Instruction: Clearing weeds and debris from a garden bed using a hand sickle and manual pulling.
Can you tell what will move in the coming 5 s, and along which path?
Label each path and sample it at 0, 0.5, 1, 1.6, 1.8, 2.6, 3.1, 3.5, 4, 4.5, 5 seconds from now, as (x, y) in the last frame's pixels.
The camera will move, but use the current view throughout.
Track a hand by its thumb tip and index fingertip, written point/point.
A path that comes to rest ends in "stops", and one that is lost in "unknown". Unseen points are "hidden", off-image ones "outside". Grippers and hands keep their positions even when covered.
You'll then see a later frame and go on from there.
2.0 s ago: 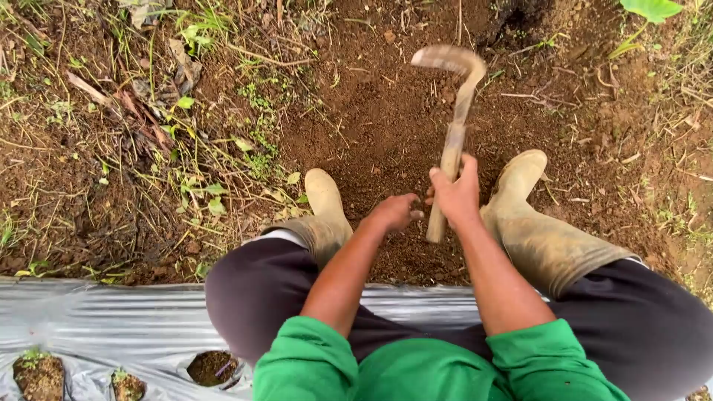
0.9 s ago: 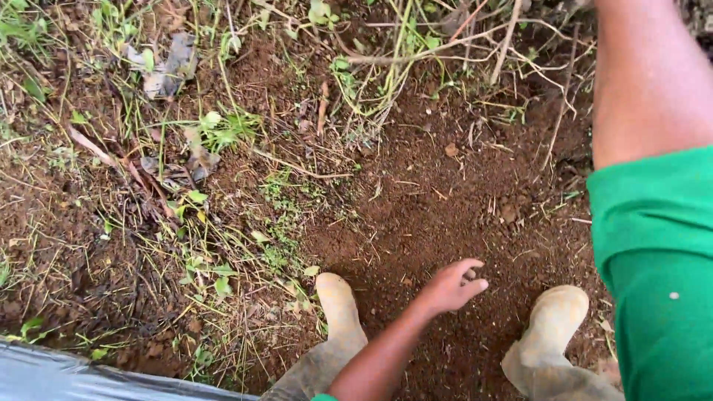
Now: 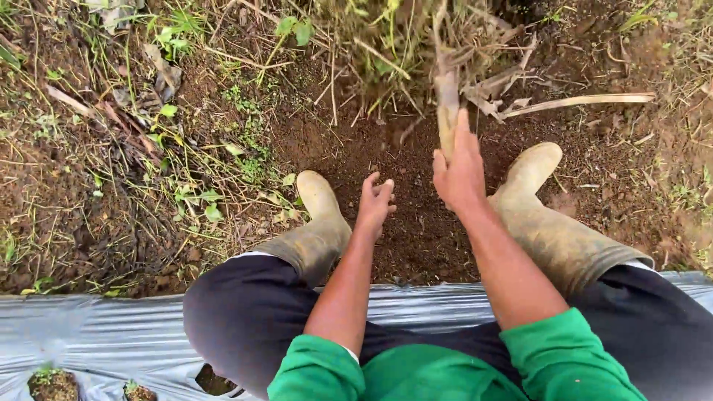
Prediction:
hand sickle with wooden handle: (446, 85) (424, 110) (474, 265) (468, 244) (497, 226) (536, 211) (493, 175) stops
bunch of green weeds: (396, 39) (387, 62) (405, 216) (395, 215) (388, 203) (393, 211) (387, 203) (382, 204) (389, 206) (390, 205) (390, 194)
bunch of dry brown leaves: (496, 78) (500, 86) (423, 127) (438, 112) (427, 90) (438, 128) stops
left hand: (390, 182)/(377, 177) (366, 174)/(342, 167) (385, 196)/(357, 186) (365, 234)/(365, 216) (360, 225)/(357, 206) (375, 226)/(376, 223) (404, 241)/(407, 204) (386, 237)/(394, 230) (425, 237)/(426, 184) (421, 260)/(434, 231) (430, 245)/(420, 228)
right hand: (442, 157)/(459, 107) (442, 169)/(445, 131) (533, 323)/(507, 268) (529, 288)/(499, 248) (561, 278)/(530, 240) (583, 290)/(581, 234) (484, 225)/(500, 206) (461, 233)/(464, 215) (429, 234)/(435, 207) (445, 242)/(459, 220) (443, 245)/(435, 226)

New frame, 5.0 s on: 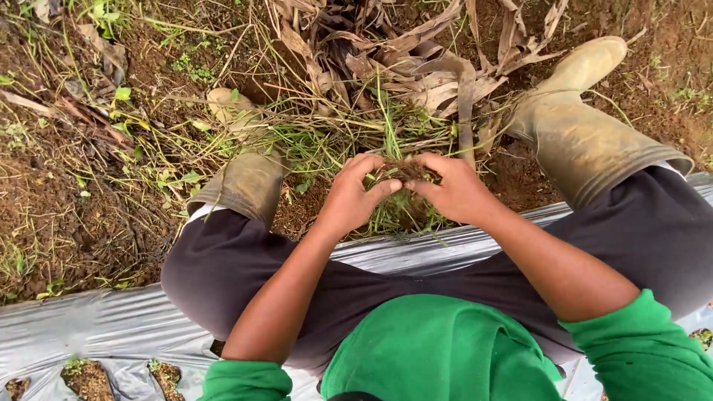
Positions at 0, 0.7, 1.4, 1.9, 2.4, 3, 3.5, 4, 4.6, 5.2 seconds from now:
clump of soil and roots: (401, 174) (408, 173) (409, 178) (409, 186) (403, 185) (408, 185) (405, 187) (408, 171) stops
left hand: (399, 185)/(389, 170) (390, 177)/(393, 163) (389, 185)/(397, 175) (408, 193)/(405, 173) (398, 201)/(407, 163) (409, 193)/(407, 169) (399, 183)/(394, 178) (387, 183)/(381, 173) (384, 180)/(372, 169) (380, 174)/(377, 167)
right hand: (411, 183)/(402, 165) (419, 193)/(416, 158) (436, 176)/(423, 168) (419, 195)/(413, 191) (423, 192)/(416, 172) (425, 177)/(418, 169) (411, 200)/(409, 174) (436, 174)/(433, 159) (430, 194)/(423, 192) (453, 179)/(439, 172)

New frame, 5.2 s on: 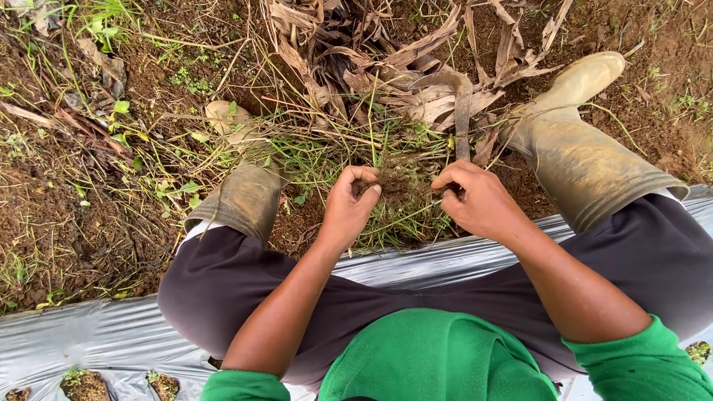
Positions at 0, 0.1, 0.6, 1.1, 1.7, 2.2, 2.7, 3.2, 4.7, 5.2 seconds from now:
hand sickle with wooden handle: (462, 123) (462, 123) (462, 123) (462, 123) (462, 123) (462, 123) (461, 130) (483, 91) hidden hidden
bunch of dry brown leaves: (381, 67) (381, 67) (381, 67) (381, 67) (381, 67) (381, 67) (381, 67) (381, 67) (418, 33) hidden
clump of soil and roots: (401, 185) (404, 189) (402, 207) (416, 202) (416, 186) (415, 175) hidden hidden hidden hidden
left hand: (377, 189)/(374, 182) (383, 195)/(374, 190) (393, 204)/(391, 192) (401, 206)/(407, 197) (362, 279)/(369, 250) (385, 237)/(384, 199) (395, 221)/(399, 211) (400, 216)/(407, 206) (415, 231)/(428, 190) (408, 221)/(422, 190)
right hand: (450, 195)/(436, 188) (435, 202)/(428, 185) (403, 224)/(400, 203) (431, 201)/(422, 197) (430, 195)/(422, 180) (448, 148)/(452, 141) (449, 191)/(471, 179) (469, 149)/(476, 148) outside unknown

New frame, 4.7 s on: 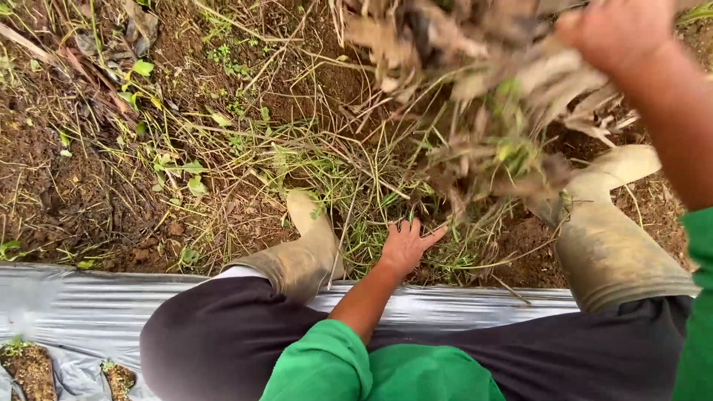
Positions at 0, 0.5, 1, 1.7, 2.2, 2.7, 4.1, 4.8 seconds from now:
hand sickle with wooden handle: hidden hidden hidden (502, 115) (456, 203) (440, 186) (462, 170) (460, 223)
bunch of green weeds: (379, 184) (379, 184) (379, 184) (379, 184) (382, 191) (395, 186) (414, 160) (425, 157)
left hand: (418, 262)/(443, 226) (414, 251)/(437, 225) (426, 263)/(446, 231) (394, 264)/(421, 247) (380, 275)/(378, 265) (349, 237)/(352, 228) (327, 225)/(321, 201) (348, 235)/(346, 211)

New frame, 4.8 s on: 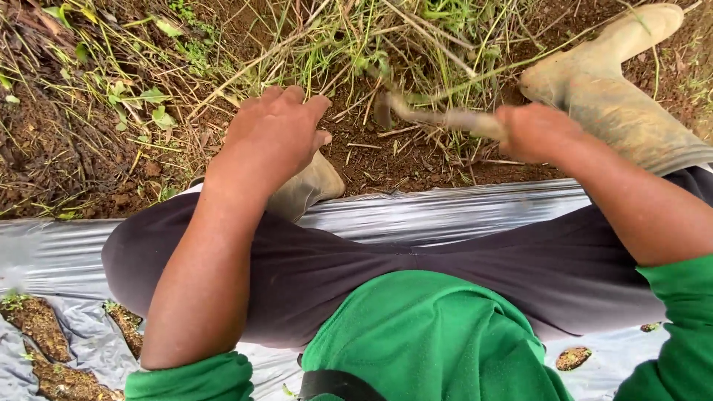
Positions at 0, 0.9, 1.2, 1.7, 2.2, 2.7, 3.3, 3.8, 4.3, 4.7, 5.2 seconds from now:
hand sickle with wooden handle: (451, 119) (501, 82) (512, 103) (513, 54) (567, 70) (384, 68) outside outside outside outside outside
bunch of green weeds: (407, 50) (393, 46) (411, 36) (411, 34) (401, 30) outside outside outside outside outside outside
left hand: (326, 136)/(320, 111) (345, 147)/(342, 122) (352, 145)/(351, 117) (354, 147)/(350, 126) (349, 135)/(347, 119) (353, 152)/(341, 140) (265, 102)/(226, 90) (279, 108)/(244, 91) (277, 111)/(244, 97) (294, 124)/(270, 111) (314, 126)/(283, 114)
right hand: (501, 150)/(501, 139) (562, 104)/(562, 95) (566, 124)/(574, 130) (541, 119)/(546, 115) (536, 112)/(548, 121) (351, 84)/(355, 93) outside outside (424, 73)/(433, 64) (407, 37)/(414, 29) outside

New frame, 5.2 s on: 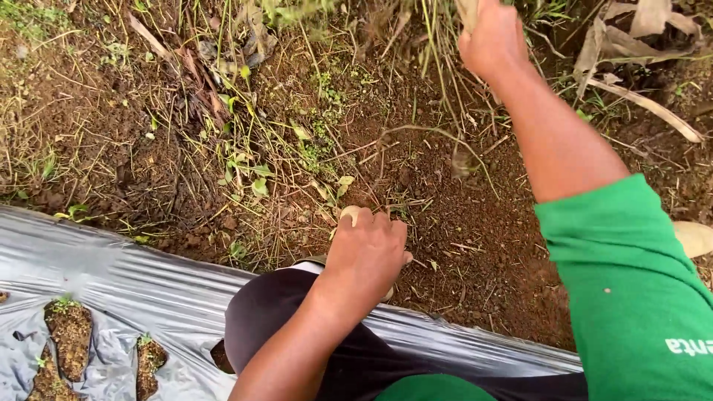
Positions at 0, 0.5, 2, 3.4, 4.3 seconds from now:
hand sickle with wooden handle: (468, 11) hidden (610, 42) outside outside
bunch of green weeds: (379, 17) hidden outside stops
left hand: (409, 255)/(387, 237) (402, 249)/(378, 231) (407, 242)/(394, 222) (549, 210)/(509, 186) outside

